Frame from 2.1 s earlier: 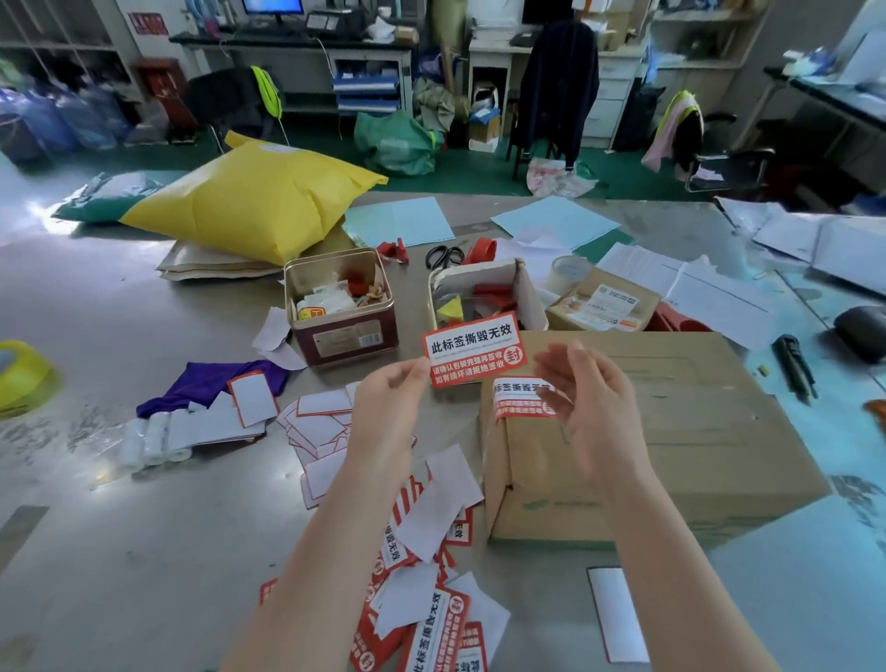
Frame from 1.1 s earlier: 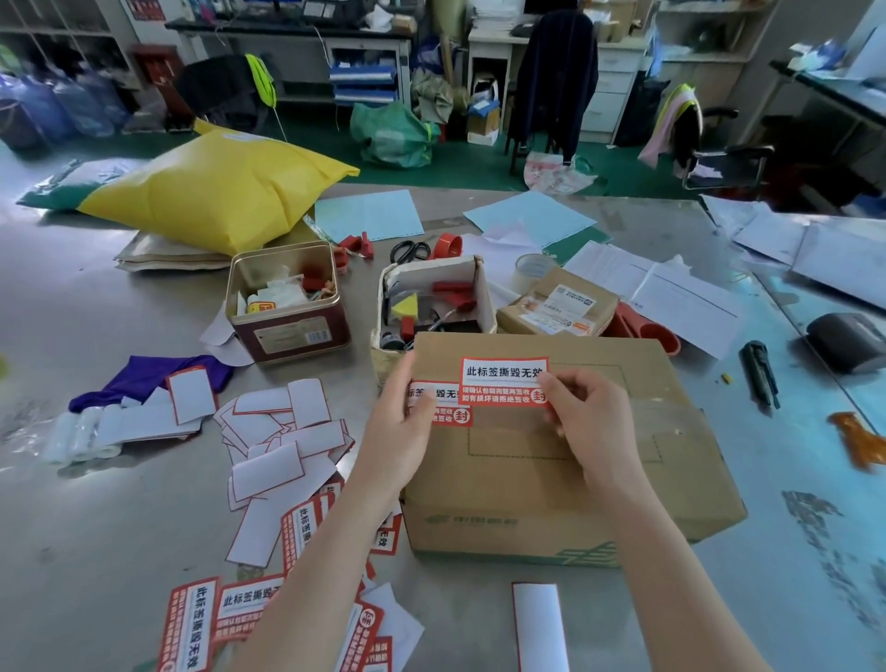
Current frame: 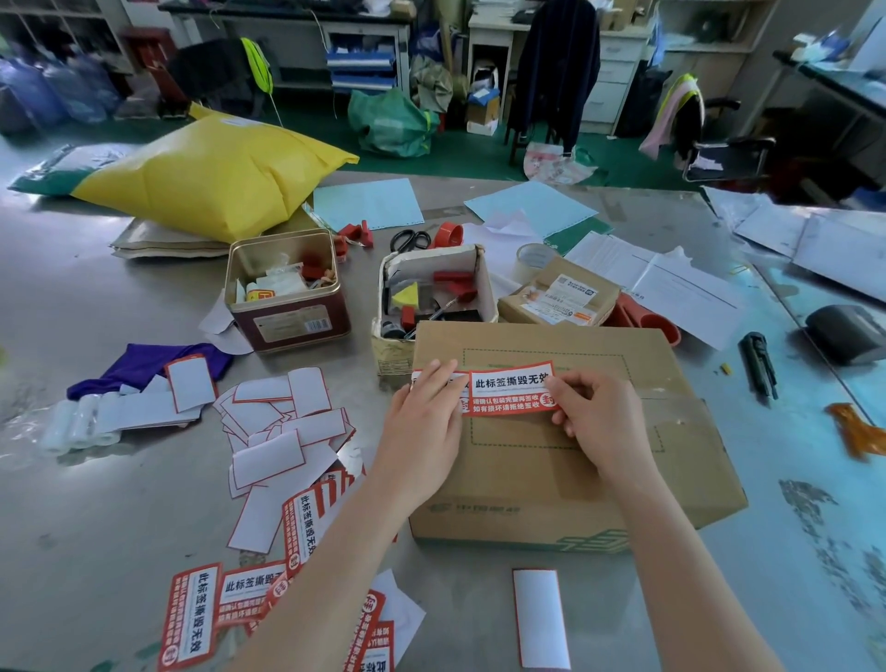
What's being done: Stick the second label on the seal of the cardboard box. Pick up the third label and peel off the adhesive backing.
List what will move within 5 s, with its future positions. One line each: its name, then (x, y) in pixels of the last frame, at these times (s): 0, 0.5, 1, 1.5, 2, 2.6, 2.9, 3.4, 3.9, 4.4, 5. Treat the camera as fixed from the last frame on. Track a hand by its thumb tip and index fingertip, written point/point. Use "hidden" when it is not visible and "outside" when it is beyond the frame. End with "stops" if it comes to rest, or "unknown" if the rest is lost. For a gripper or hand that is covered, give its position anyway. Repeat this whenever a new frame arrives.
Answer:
red and white seal label: hidden hidden hidden hidden hidden hidden hidden (302, 520) (305, 522) (307, 500) (303, 474)
left hand: (461, 396)/(466, 361) (481, 411)/(488, 394) (509, 425)/(501, 379) (506, 430)/(505, 388) (559, 417)/(564, 387) (457, 430)/(461, 399) (316, 419)/(330, 396) (283, 503)/(295, 477) (314, 527)/(301, 486) (299, 482)/(297, 492) (295, 453)/(304, 458)
right hand: (552, 374)/(541, 378) (551, 374)/(539, 379) (555, 372)/(542, 381) (584, 375)/(563, 386) (617, 379)/(589, 382) (521, 382)/(505, 382) (373, 400)/(361, 397) (322, 500)/(316, 501) (319, 510)/(318, 498) (319, 493)/(329, 481) (282, 501)/(296, 462)

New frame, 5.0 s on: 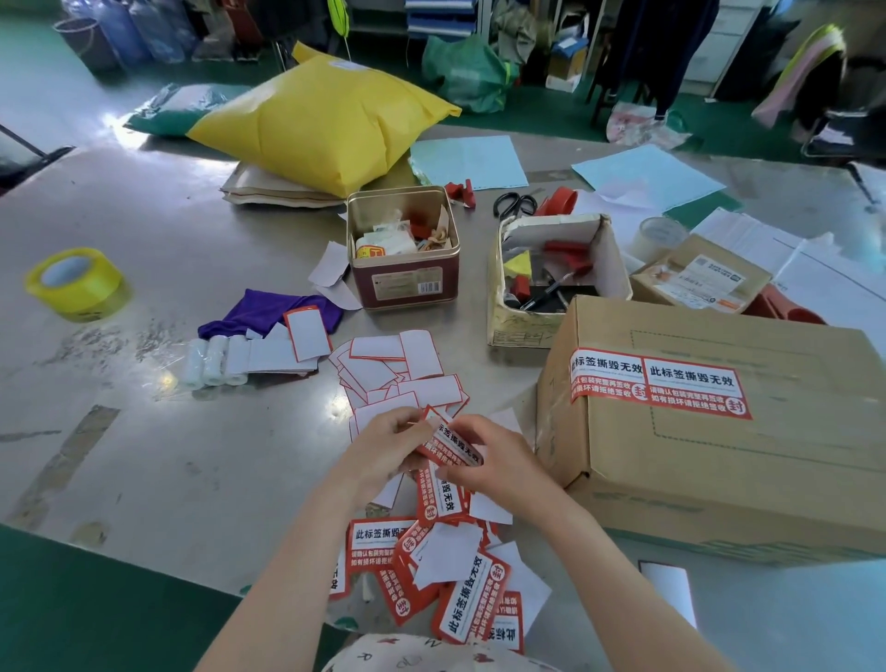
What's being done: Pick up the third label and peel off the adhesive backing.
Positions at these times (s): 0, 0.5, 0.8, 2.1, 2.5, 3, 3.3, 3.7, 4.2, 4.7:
red and white seal label: (448, 441) (433, 437) (432, 433) (430, 426) (431, 444) (412, 406) (443, 406) (451, 411) (440, 402) (436, 415)
left hand: (441, 419)/(444, 424) (439, 437)/(437, 434) (440, 437)/(435, 438) (440, 435)/(446, 439) (422, 425)/(433, 429) (401, 415)/(410, 409) (436, 427)/(441, 417) (406, 410)/(416, 415) (422, 400)/(433, 406) (432, 398)/(442, 404)
right hand: (435, 466)/(441, 427) (439, 449)/(432, 438) (445, 442)/(430, 443) (438, 445)/(430, 435) (446, 437)/(456, 416) (456, 450)/(464, 446) (470, 402)/(462, 404) (479, 393)/(467, 387) (452, 401)/(450, 387) (445, 411)/(437, 399)

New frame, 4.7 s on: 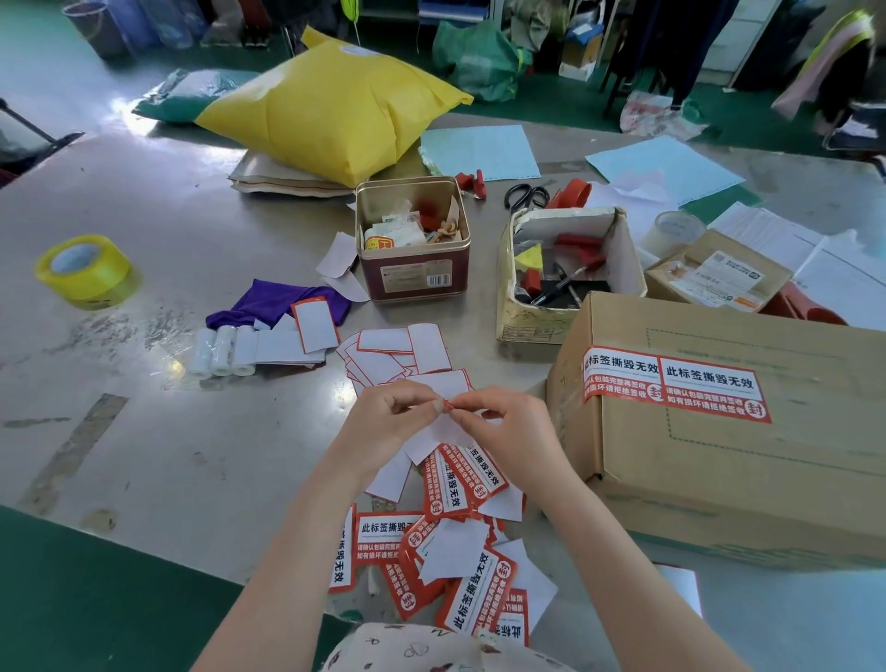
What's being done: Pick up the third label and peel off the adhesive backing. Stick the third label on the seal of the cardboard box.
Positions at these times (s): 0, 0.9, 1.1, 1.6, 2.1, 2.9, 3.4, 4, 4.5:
red and white seal label: (446, 412) (451, 412) (457, 397) (463, 394) (455, 416) (458, 396) (469, 379) (449, 373) (560, 310)
white label backing paper: hidden hidden hidden (449, 412) (446, 430) (402, 406) (398, 403) (485, 408) (485, 408)
left hand: (441, 394)/(452, 401) (448, 404)/(458, 404) (446, 406)/(458, 404) (434, 406)/(445, 410) (429, 434)/(433, 442) (387, 407)/(395, 416) (374, 418)/(380, 427) (440, 330)/(436, 318) (506, 284)/(509, 282)
right hand: (454, 407)/(447, 395) (457, 403)/(451, 400) (463, 402)/(453, 410) (467, 399)/(461, 408) (467, 408)/(467, 427) (481, 380)/(458, 387) (485, 375)/(475, 365) (470, 369)/(460, 345) (617, 321)/(606, 304)

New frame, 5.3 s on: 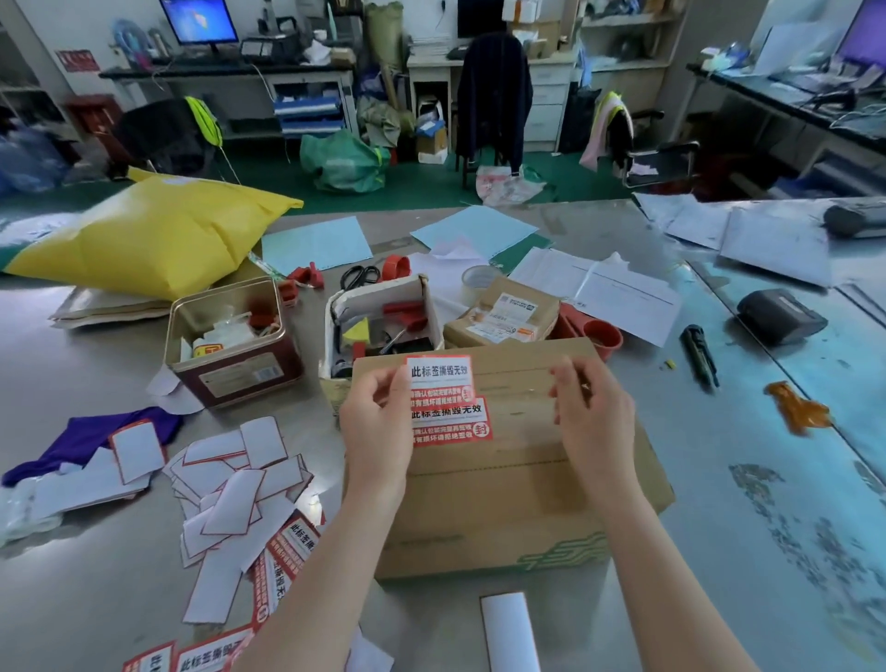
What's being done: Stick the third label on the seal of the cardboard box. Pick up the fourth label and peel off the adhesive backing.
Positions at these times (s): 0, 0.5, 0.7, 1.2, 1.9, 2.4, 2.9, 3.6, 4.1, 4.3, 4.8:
red and white seal label: (440, 382) (492, 380) (495, 385) (538, 388) (517, 411) (517, 413) (523, 413) stops
left hand: (400, 363)/(410, 368) (439, 361)/(451, 362) (445, 365)/(455, 368) (462, 401)/(463, 393) (464, 421)/(472, 390) (468, 421)/(480, 390) (510, 443)/(505, 401) (567, 447)/(563, 396) (478, 466)/(484, 419) (398, 473)/(402, 422) (230, 539)/(245, 495)
right hand: (565, 359)/(551, 381) (556, 357)/(520, 382) (549, 363)/(537, 396) (585, 366)/(575, 387) (561, 379)/(564, 405) (560, 380)/(562, 405) (559, 380)/(562, 404) (634, 366)/(597, 398) (571, 379)/(555, 411) (470, 399)/(464, 413) (242, 506)/(233, 509)

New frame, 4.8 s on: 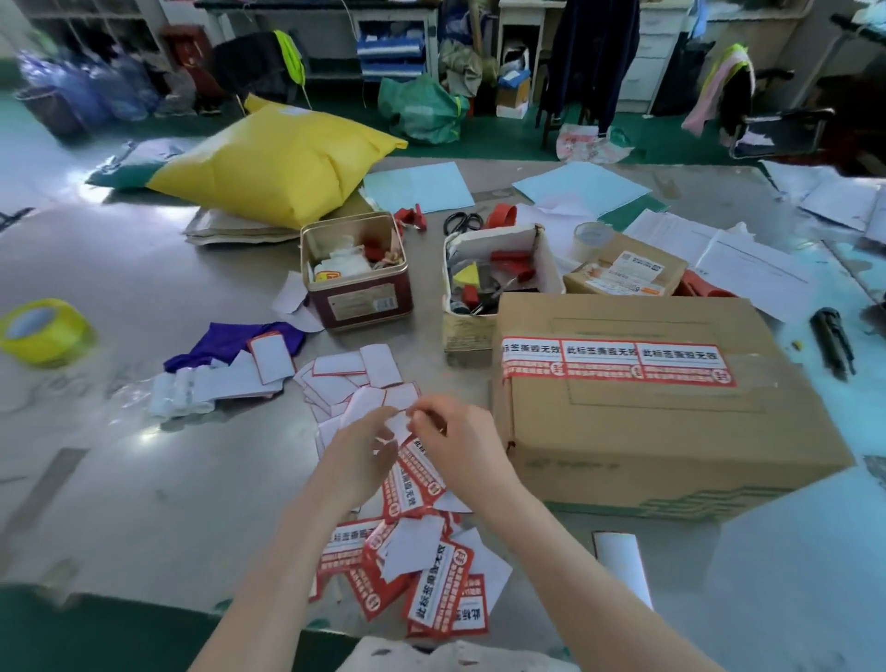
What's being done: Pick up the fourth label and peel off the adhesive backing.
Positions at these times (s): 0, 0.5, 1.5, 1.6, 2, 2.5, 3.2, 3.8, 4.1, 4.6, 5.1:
red and white seal label: (419, 468) (427, 465) (427, 461) (425, 457) (408, 419) (377, 404) (381, 392) (382, 391) (383, 392) (390, 404) (407, 406)
red and white seal label: hidden hidden hidden hidden hidden hidden hidden hidden hidden (349, 402) (363, 443)
left hand: (392, 436)/(400, 402) (400, 472)/(413, 445) (400, 454)/(396, 437) (400, 452)/(397, 437) (389, 410)/(396, 398) (372, 395)/(376, 382) (376, 400)/(374, 375) (379, 401)/(376, 376) (378, 400)/(375, 376) (368, 401)/(376, 385) (366, 437)/(361, 412)
right hand: (420, 406)/(406, 408) (420, 466)/(433, 455) (417, 486)/(441, 454) (420, 477)/(440, 447) (419, 417)/(411, 408) (367, 424)/(375, 401) (370, 419)/(369, 403) (370, 418)/(366, 399) (371, 419)/(367, 400) (386, 408)/(380, 403) (396, 430)/(401, 389)

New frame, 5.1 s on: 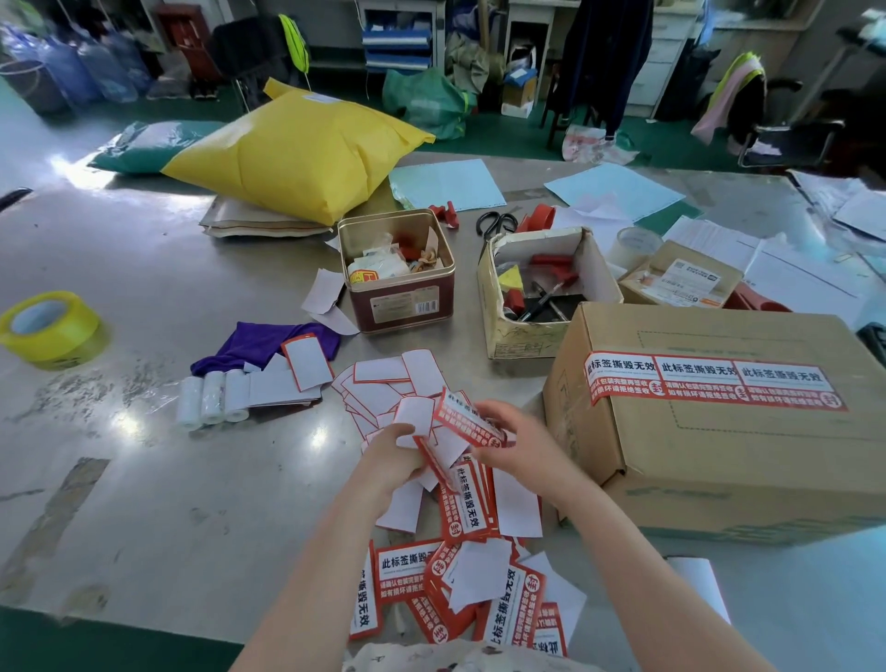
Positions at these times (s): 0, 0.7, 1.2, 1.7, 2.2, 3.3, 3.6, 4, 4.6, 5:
red and white seal label: (468, 420) (461, 442) (445, 418) (450, 418) (453, 414) (465, 387) (464, 396) (464, 407) (461, 416) (461, 402)
red and white seal label: (435, 463) (422, 485) stops
white label backing paper: hidden hidden hidden hidden hidden (452, 388) (452, 389) (452, 402) (432, 410) (422, 419)
left hand: (429, 454)/(418, 426) (422, 426)/(424, 437) (438, 400)/(447, 405) (445, 384)/(453, 386) (445, 378)/(452, 384) (450, 376)/(457, 385) (446, 381)/(443, 383) (436, 404)/(451, 403) (417, 408)/(433, 411) (393, 415)/(410, 411)
right hand: (470, 449)/(469, 404) (462, 457)/(452, 419) (447, 418)/(440, 396) (454, 402)/(444, 388) (461, 392)/(450, 381) (467, 379)/(457, 392) (472, 378)/(462, 384) (468, 384)/(456, 395) (471, 378)/(457, 389) (480, 376)/(469, 364)

